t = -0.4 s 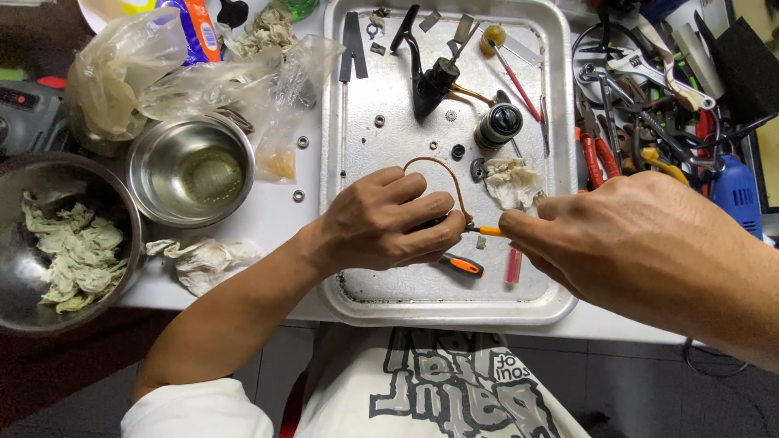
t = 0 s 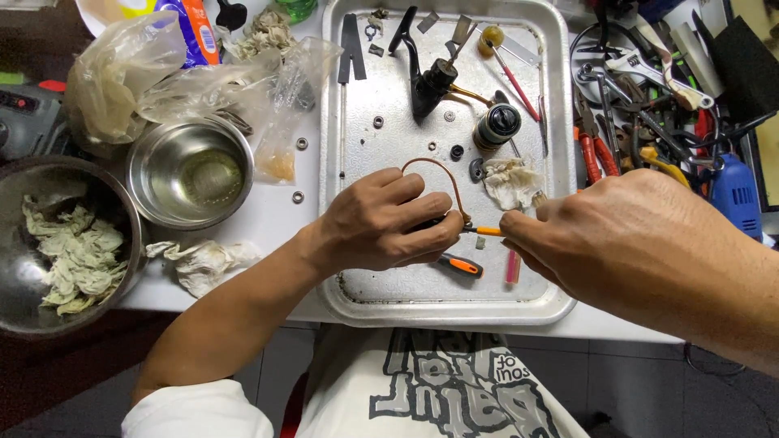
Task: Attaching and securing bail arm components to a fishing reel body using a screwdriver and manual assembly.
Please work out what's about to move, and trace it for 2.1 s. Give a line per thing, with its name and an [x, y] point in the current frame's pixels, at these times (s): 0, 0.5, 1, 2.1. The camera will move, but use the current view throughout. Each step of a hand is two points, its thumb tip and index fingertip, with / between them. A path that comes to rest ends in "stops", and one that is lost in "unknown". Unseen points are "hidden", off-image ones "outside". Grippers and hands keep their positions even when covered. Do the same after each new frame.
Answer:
orange-handled small screwdriver: [502, 231] [496, 226] [496, 227] [487, 224]
right hand: [533, 236]/[562, 244] [559, 230]/[540, 234] [511, 238]/[546, 236] [528, 222]/[530, 229]

